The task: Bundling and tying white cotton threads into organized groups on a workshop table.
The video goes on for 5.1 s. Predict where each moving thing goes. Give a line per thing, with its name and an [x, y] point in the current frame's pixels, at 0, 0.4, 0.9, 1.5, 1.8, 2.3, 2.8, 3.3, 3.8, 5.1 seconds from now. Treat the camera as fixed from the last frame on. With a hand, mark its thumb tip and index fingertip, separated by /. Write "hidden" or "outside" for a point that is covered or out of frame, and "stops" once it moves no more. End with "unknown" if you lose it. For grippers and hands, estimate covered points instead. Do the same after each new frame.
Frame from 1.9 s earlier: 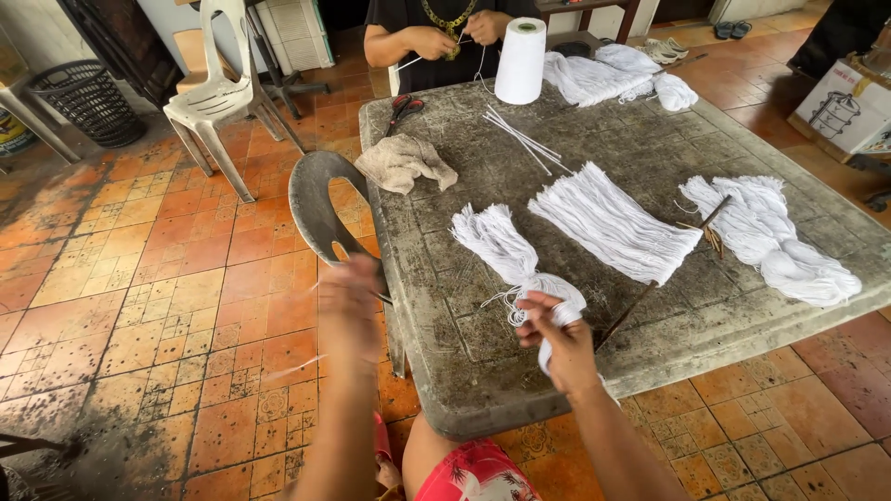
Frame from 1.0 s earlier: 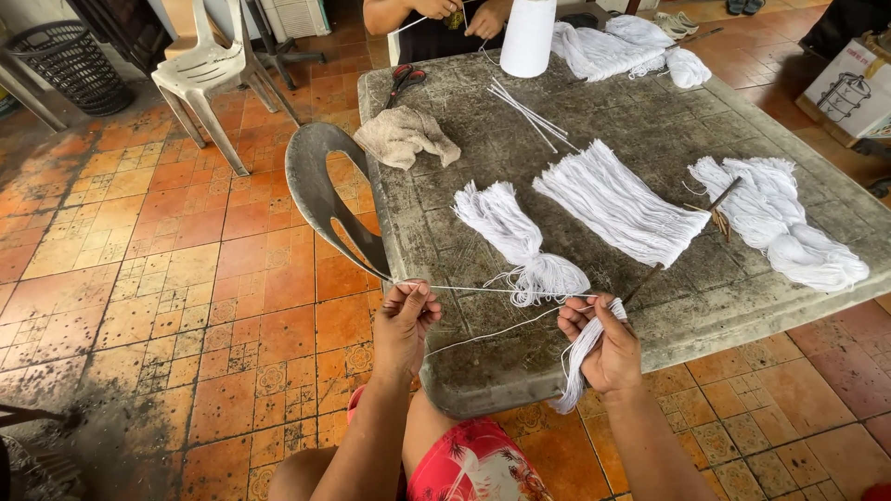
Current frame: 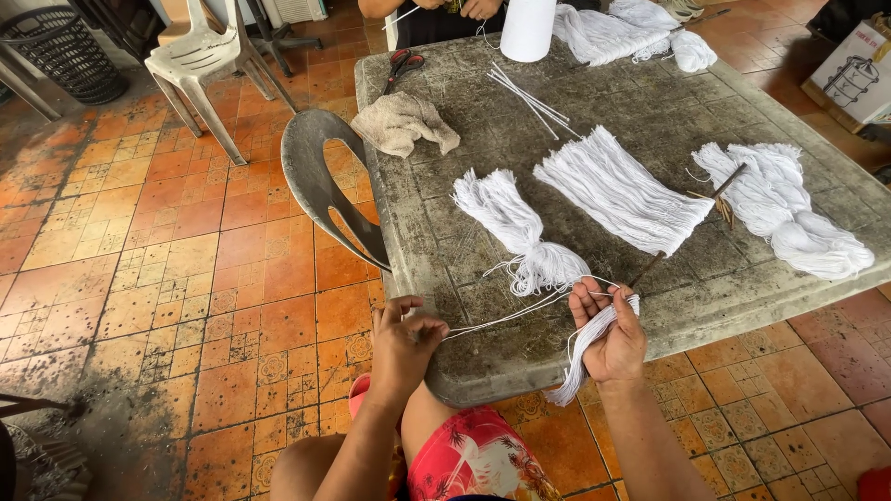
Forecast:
folded white thread bundle: [588, 337] [587, 340] [618, 334] [590, 327] [602, 329] [598, 319] [552, 344] [562, 343] [570, 346] [532, 351]
single white thread: [508, 317] [510, 316] [487, 323] [473, 324] [473, 314] [460, 306] [492, 337] [513, 328] [497, 320] [504, 320]
left hand: [444, 328]/[441, 328] [444, 339]/[433, 343] [391, 314]/[382, 317] [384, 314]/[376, 320] [372, 305]/[364, 311] [356, 309]/[347, 316] [490, 326]/[498, 321] [510, 326]/[511, 326] [493, 320]/[494, 322] [494, 322]/[494, 317]
right hand: [619, 290]/[609, 290] [614, 289]/[607, 291] [593, 321]/[596, 312] [565, 339]/[568, 336] [582, 317]/[577, 321] [569, 310]/[578, 292] [510, 336]/[505, 309] [529, 341]/[547, 290] [542, 341]/[566, 292] [510, 333]/[506, 331]

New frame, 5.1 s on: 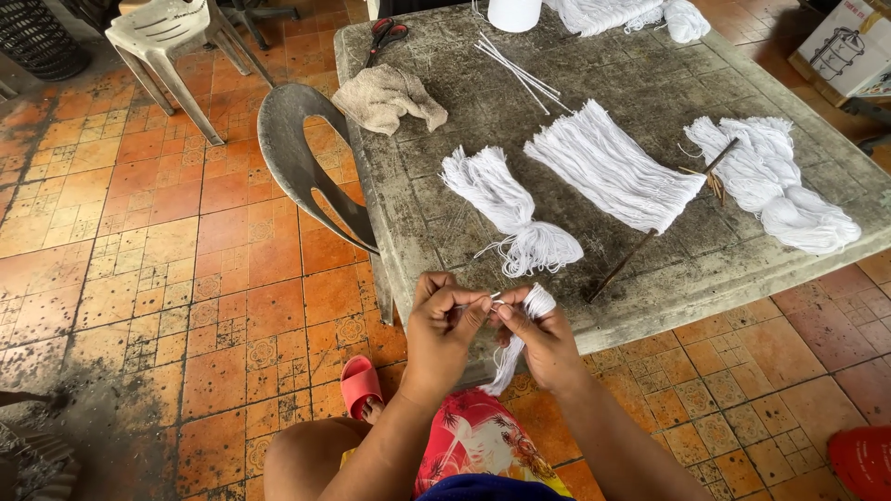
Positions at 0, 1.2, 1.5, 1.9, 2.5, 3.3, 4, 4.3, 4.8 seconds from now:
folded white thread bundle: [523, 327] [514, 347] [546, 318] [545, 334] [530, 340] [471, 370] [489, 372] [502, 372] [514, 367]
single white thread: [496, 296] [501, 321] hidden hidden hidden hidden hidden hidden hidden
left hand: [486, 299]/[486, 294] [495, 310]/[492, 311] [513, 342]/[511, 352] [502, 330]/[506, 327] [471, 314]/[489, 301] [462, 309]/[484, 302] [481, 312]/[489, 297] [504, 314]/[498, 300] [492, 305]/[495, 307]
right hand: [502, 310]/[497, 307] [486, 387]/[488, 380] [572, 287]/[565, 269] [542, 338]/[556, 328] [502, 334]/[495, 312] [445, 426]/[439, 330] [453, 420]/[483, 339] [461, 420]/[535, 338] [467, 426]/[546, 320]

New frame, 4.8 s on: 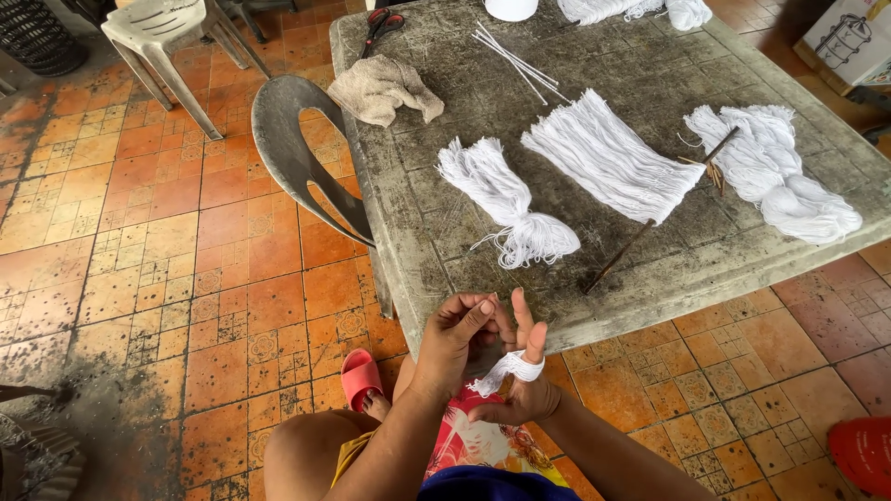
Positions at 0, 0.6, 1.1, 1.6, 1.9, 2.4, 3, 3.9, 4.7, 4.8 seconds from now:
folded white thread bundle: [511, 366] [502, 306] [502, 308] [471, 310] [493, 281] [564, 289] [560, 305] [577, 322] stops
tied white thread hank: [505, 202] [505, 202] [416, 220] [422, 218] [473, 200] [516, 190] stops
single white thread: hidden hidden [330, 255] [375, 266] [344, 272] [280, 320] [485, 257] [514, 274] [508, 269] [508, 268]
left hand: [489, 303]/[492, 305] [475, 249]/[468, 252] [273, 265]/[278, 269] [365, 269]/[369, 274] [262, 298]/[271, 299] [410, 272]/[418, 270] [434, 256]/[437, 255] [442, 271]/[435, 277] [415, 263]/[414, 261] [414, 262]/[412, 260]
right hand: [464, 426]/[543, 318] [466, 333]/[486, 268] [462, 328]/[484, 262] [414, 257]/[373, 232] [496, 225]/[480, 202] [584, 217]/[558, 193] [565, 254]/[562, 256] [600, 256]/[588, 265] [615, 254]/[602, 260] [613, 254]/[601, 260]

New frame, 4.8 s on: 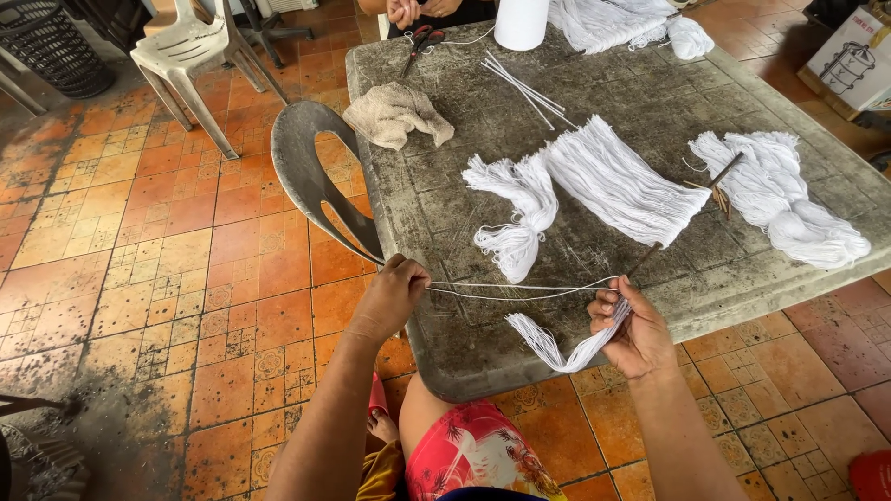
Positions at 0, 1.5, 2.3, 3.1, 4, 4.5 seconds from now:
folded white thread bundle: [590, 345] [555, 337] [539, 333] [520, 373] [523, 243] [554, 275]
single white thread: [518, 291] [497, 338] [497, 342] [506, 344] hidden hidden
left hand: [425, 283]/[423, 281] [491, 345]/[493, 343] [489, 345]/[487, 354] [491, 339]/[494, 343] [491, 225]/[490, 232] [212, 317]/[214, 310]
right hand: [622, 279]/[610, 284] [516, 341]/[511, 323] [501, 337]/[496, 336] [533, 337]/[521, 345] [496, 270]/[505, 218] [510, 291]/[524, 244]

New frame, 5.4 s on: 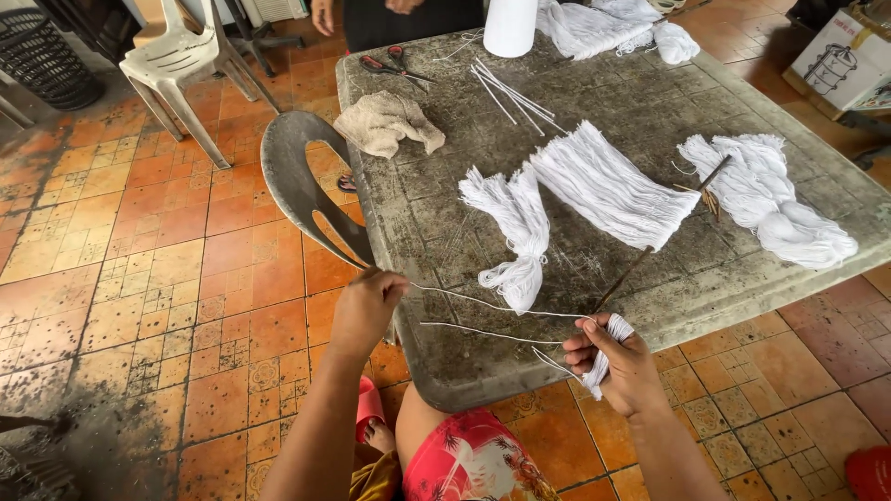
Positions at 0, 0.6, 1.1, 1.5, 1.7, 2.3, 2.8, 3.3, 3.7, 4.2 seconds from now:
folded white thread bundle: [603, 356] [586, 357] [609, 359] [516, 376] [513, 383] [480, 416] [510, 373] [519, 379] [491, 408] [631, 361]
single white thread: [494, 308] [483, 310] [503, 305] [444, 402] [458, 378] [493, 416] [461, 377] [464, 374] [477, 386] [564, 363]
left hand: [403, 291]/[405, 287] [411, 285]/[409, 292] [402, 290]/[393, 288] [441, 348]/[455, 327] [476, 388]/[480, 358] [483, 413]/[486, 411] [452, 383]/[450, 380] [463, 383]/[460, 387] [465, 380]/[468, 381] [469, 307]/[472, 307]
right hand: [587, 324]/[578, 325] [577, 328]/[571, 321] [618, 323]/[614, 317] [472, 381]/[481, 374] [471, 381]/[470, 369] [465, 392]/[460, 402] [470, 378]/[467, 373] [479, 375]/[474, 377] [498, 387]/[491, 393] [684, 300]/[683, 263]

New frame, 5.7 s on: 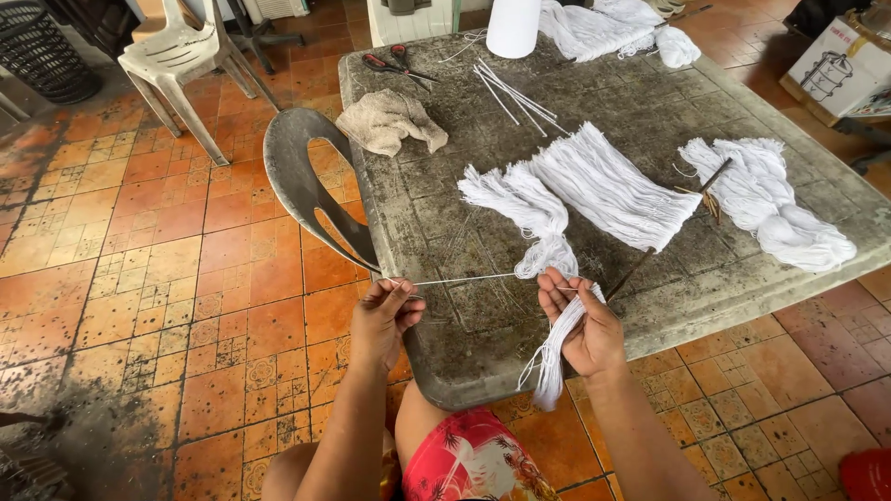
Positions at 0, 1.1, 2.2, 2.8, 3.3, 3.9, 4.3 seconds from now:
folded white thread bundle: [561, 334] [572, 339] [567, 342] [579, 341] [544, 358] [517, 386] [477, 433]
single white thread: [471, 280] [495, 309] [489, 308] [501, 305] [447, 375] [465, 383] [499, 415]
left hand: [406, 283]/[405, 286] [438, 316]/[444, 316] [439, 369]/[443, 367] [425, 305]/[424, 302] [348, 341]/[353, 338] [465, 387]/[465, 380] [489, 410]/[490, 407]
right hand: [582, 283]/[569, 283] [592, 294]/[574, 292] [588, 304]/[567, 297] [594, 305]/[585, 304] [503, 364]/[507, 350] [473, 383]/[470, 380] [475, 376]/[476, 398]

